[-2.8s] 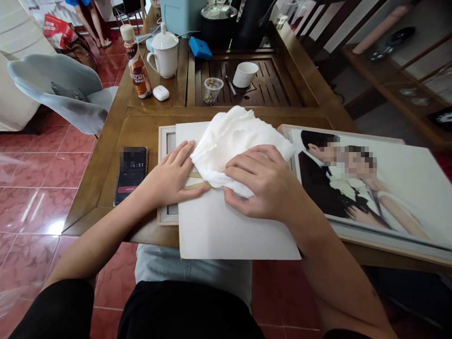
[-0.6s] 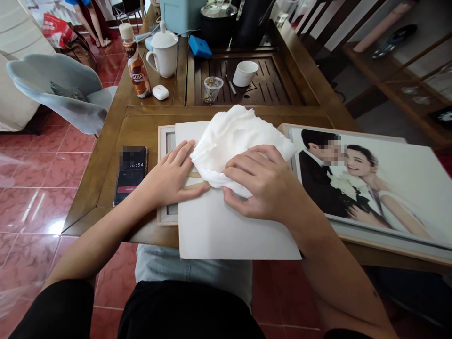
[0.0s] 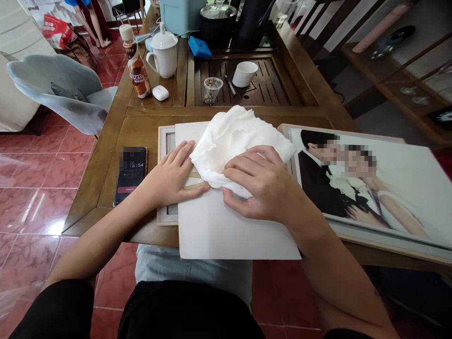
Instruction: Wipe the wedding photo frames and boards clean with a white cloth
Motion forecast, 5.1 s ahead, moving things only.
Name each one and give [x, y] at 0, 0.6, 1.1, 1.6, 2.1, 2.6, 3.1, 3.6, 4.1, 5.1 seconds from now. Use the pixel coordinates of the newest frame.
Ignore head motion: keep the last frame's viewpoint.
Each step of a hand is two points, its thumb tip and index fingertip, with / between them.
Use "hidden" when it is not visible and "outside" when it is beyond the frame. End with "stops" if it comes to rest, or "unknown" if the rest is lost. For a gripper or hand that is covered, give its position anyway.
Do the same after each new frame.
white cloth: [237, 147] [235, 148] [250, 142] [242, 146] [254, 141] [232, 150] [230, 150] [227, 152] [234, 167] [240, 171]
dark wedding photo board with white back: [234, 194] [233, 194] [233, 194] [233, 194] [233, 193] [233, 194] [233, 195] [230, 194] [231, 201] [227, 203]
left hand: [208, 190]/[204, 153] [208, 191]/[204, 152] [210, 191]/[203, 150] [210, 191]/[203, 152] [210, 191]/[202, 149] [207, 190]/[202, 154] [207, 190]/[203, 154] [207, 190]/[201, 156] [208, 195]/[201, 154] [210, 204]/[200, 154]
right hand: [226, 183]/[223, 184] [226, 184]/[223, 187] [231, 172]/[231, 170] [227, 181]/[224, 182] [235, 173]/[235, 173] [232, 187]/[230, 192] [232, 189]/[225, 194] [224, 189]/[206, 166] [238, 205]/[217, 186] [241, 209]/[223, 193]

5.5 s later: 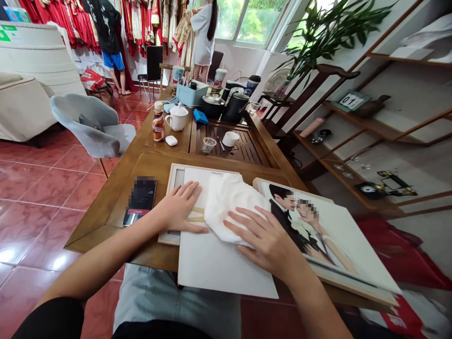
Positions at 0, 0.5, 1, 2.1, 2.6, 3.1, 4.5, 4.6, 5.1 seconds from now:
white cloth: [235, 205] [234, 239] [268, 227] [349, 211] [321, 218] [324, 226] stops
dark wedding photo board with white back: [221, 234] [213, 223] [218, 224] [210, 216] [208, 208] hidden [197, 193] [197, 193] [197, 197]
left hand: [207, 232]/[201, 189] [202, 230]/[200, 189] [204, 227]/[200, 187] [221, 263]/[236, 247] [206, 259]/[236, 244] unknown
right hand: [237, 236]/[224, 223] [238, 278]/[223, 263] [284, 261]/[273, 242] [340, 235]/[358, 217] [297, 236]/[285, 218] [282, 250]/[274, 234] [235, 204]/[241, 199] [234, 205]/[241, 201] [245, 203]/[245, 209]

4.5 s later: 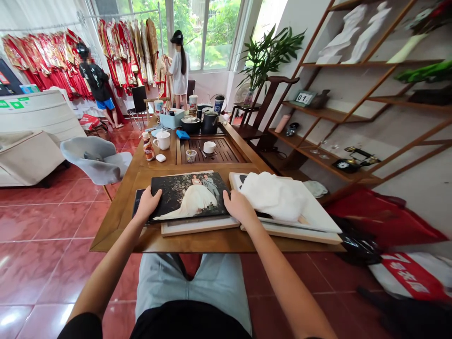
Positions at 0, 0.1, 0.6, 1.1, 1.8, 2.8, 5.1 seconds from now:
white cloth: [274, 196] [274, 196] [274, 196] [274, 196] [301, 178] [296, 191] [324, 172]
dark wedding photo board with white back: [190, 196] [190, 196] [191, 199] [193, 200] [182, 197] [165, 191] [165, 191]
white bride and groom portrait board: [282, 203] [282, 203] [282, 203] [282, 203] [282, 203] [281, 203] [288, 179]
right hand: [219, 198]/[224, 194] [219, 199]/[224, 195] [225, 195]/[229, 201] [232, 198]/[235, 192] [312, 187]/[310, 179] [319, 187]/[315, 189] [347, 177]/[345, 178]

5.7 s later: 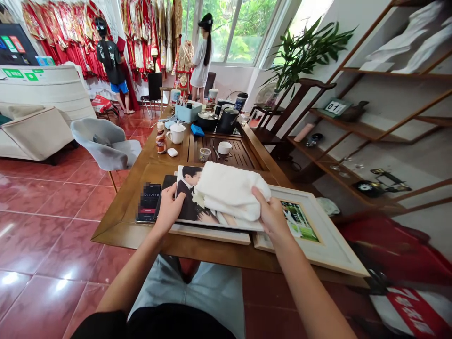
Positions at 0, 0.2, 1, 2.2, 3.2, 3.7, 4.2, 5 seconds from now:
white cloth: [232, 192] [230, 191] [227, 195] [217, 200] [210, 200] [214, 203] [212, 203] [221, 199]
right hand: [251, 188]/[248, 192] [248, 189]/[246, 193] [243, 190]/[243, 192] [236, 227]/[226, 206] [211, 206]/[218, 201] [222, 220]/[211, 205] [206, 235]/[198, 199] [216, 224]/[207, 204]

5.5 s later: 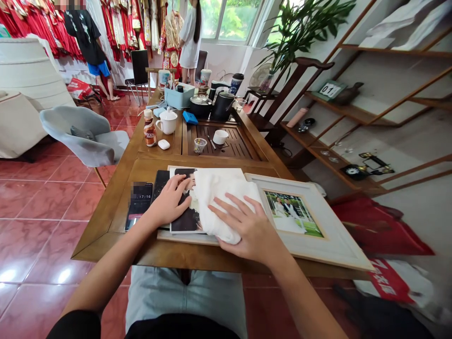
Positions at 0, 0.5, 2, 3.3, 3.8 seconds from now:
white cloth: [225, 202] [221, 209] [235, 207] [221, 205] [235, 200]
right hand: [221, 230]/[209, 207] [218, 241]/[207, 214] [227, 236]/[215, 213] [211, 238]/[202, 212] [223, 224]/[215, 204]

